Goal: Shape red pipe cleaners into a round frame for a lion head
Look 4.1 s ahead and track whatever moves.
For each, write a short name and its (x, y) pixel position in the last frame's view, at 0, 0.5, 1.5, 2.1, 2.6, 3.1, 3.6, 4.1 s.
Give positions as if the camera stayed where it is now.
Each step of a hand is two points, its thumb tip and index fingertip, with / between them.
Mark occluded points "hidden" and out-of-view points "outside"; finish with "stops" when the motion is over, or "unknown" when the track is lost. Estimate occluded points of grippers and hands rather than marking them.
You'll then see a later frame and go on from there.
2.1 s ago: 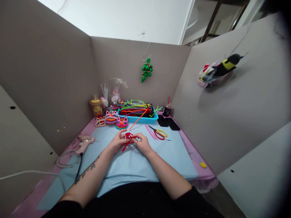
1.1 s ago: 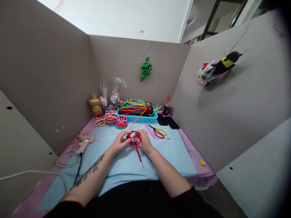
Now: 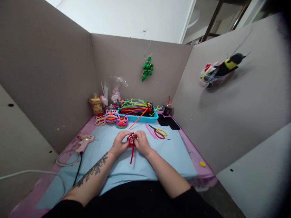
red pipe cleaner frame: (131, 140) (130, 142) (136, 137) (133, 135) (130, 135) (132, 138) (131, 138) (123, 130)
left hand: (131, 140)/(133, 136) (130, 137)/(131, 137) (133, 140)/(131, 129) (132, 137)/(130, 129) (129, 135)/(128, 128) (132, 139)/(133, 133) (132, 139)/(133, 135) (125, 132)/(123, 128)
right hand: (135, 138)/(133, 137) (136, 144)/(131, 141) (138, 133)/(138, 132) (139, 132)/(136, 133) (145, 128)/(144, 131) (135, 136)/(134, 131) (136, 134)/(134, 133) (141, 134)/(143, 128)

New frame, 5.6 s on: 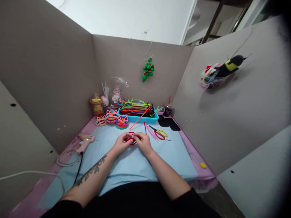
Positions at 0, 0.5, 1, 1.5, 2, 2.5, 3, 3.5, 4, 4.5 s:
red pipe cleaner frame: (131, 138) (130, 137) (130, 135) (132, 138) (130, 137) (130, 135) (132, 138) (133, 140) (132, 144) (132, 144)
left hand: (133, 140)/(132, 138) (131, 137)/(131, 133) (130, 136)/(130, 132) (133, 139)/(132, 136) (132, 139)/(133, 135) (128, 135)/(128, 131) (133, 139)/(131, 136) (133, 140)/(130, 137) stops

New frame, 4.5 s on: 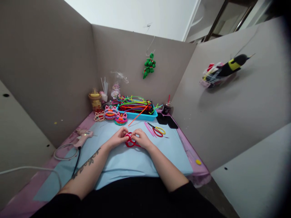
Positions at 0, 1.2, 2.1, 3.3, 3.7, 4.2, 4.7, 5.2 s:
red pipe cleaner frame: (130, 140) (127, 133) (126, 132) (128, 130) (128, 130) (129, 130) (128, 132) (130, 134)
left hand: (129, 137)/(128, 133) (127, 130)/(124, 127) (125, 128)/(125, 126) (127, 129)/(125, 126) (127, 129)/(125, 126) (128, 130)/(125, 126) (129, 131)/(125, 127) (130, 132)/(126, 128)
right hand: (131, 136)/(131, 137) (131, 131)/(130, 132) (132, 127)/(131, 127) (128, 131)/(129, 131) (126, 135)/(126, 134) (126, 135)/(127, 133) (130, 132)/(132, 131) (131, 130)/(131, 129)

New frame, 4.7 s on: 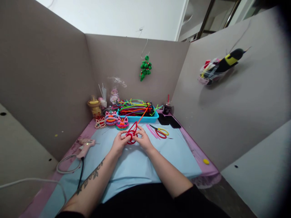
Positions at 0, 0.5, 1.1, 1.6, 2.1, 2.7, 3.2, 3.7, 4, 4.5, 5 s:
right hand: (133, 137)/(134, 136) (134, 135)/(134, 134) (136, 131)/(135, 128) (134, 134)/(134, 135) (133, 137)/(134, 137) (133, 137)/(133, 136) (133, 137)/(133, 137) (134, 136)/(133, 137) (134, 137)/(133, 138) (141, 133)/(145, 126) (143, 131)/(142, 129)

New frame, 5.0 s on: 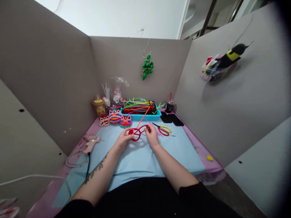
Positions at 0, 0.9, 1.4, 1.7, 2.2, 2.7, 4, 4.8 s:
right hand: (146, 129)/(145, 126) (146, 127)/(147, 129) (146, 128)/(147, 129) (142, 131)/(143, 131) (139, 136)/(138, 130) (140, 133)/(139, 130) (138, 135)/(137, 134) (142, 130)/(143, 129)

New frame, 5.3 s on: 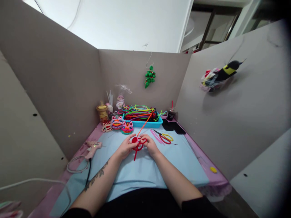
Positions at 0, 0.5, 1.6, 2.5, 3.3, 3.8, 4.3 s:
red pipe cleaner frame: (138, 143) (136, 142) (137, 143) (131, 138) (135, 141) stops
left hand: (138, 144)/(136, 135) (138, 142)/(135, 134) (138, 143)/(136, 134) (132, 137)/(128, 133) (137, 142)/(135, 134) stops
right hand: (141, 141)/(140, 141) (143, 139)/(143, 139) (139, 142)/(139, 142) (136, 151)/(135, 149) (140, 141)/(138, 139) stops

